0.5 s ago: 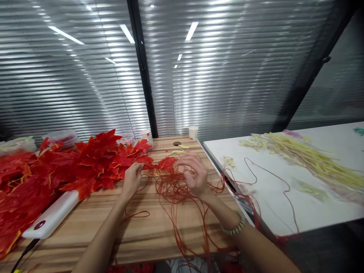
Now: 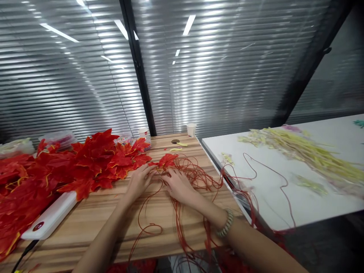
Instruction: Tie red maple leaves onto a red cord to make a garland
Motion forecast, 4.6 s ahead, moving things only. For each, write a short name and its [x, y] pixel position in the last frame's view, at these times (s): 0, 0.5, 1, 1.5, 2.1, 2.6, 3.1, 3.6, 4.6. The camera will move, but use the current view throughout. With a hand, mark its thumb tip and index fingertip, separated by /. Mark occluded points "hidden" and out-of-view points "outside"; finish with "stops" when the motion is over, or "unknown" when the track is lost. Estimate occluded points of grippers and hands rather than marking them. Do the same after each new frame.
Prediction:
long tangled red cord: [188, 177] [193, 177] [190, 173] [189, 178] [187, 180] [185, 181] [184, 182] stops
red maple leaf: [167, 160] [154, 165] [154, 162] [161, 161] [162, 162] stops
left hand: [154, 172]/[157, 168] [139, 163]/[139, 162] [130, 161]/[132, 160] [147, 165]/[150, 162] [157, 172]/[161, 171] [161, 173]/[163, 174] [160, 174]/[163, 174] [159, 173]/[162, 175] [162, 175]/[160, 174]
right hand: [168, 185]/[163, 180] [168, 179]/[164, 173] [170, 173]/[171, 173] [168, 171]/[165, 165] [165, 173]/[164, 171] [167, 174]/[164, 174] [169, 174]/[167, 174] [166, 172]/[166, 173] [164, 173]/[167, 173]

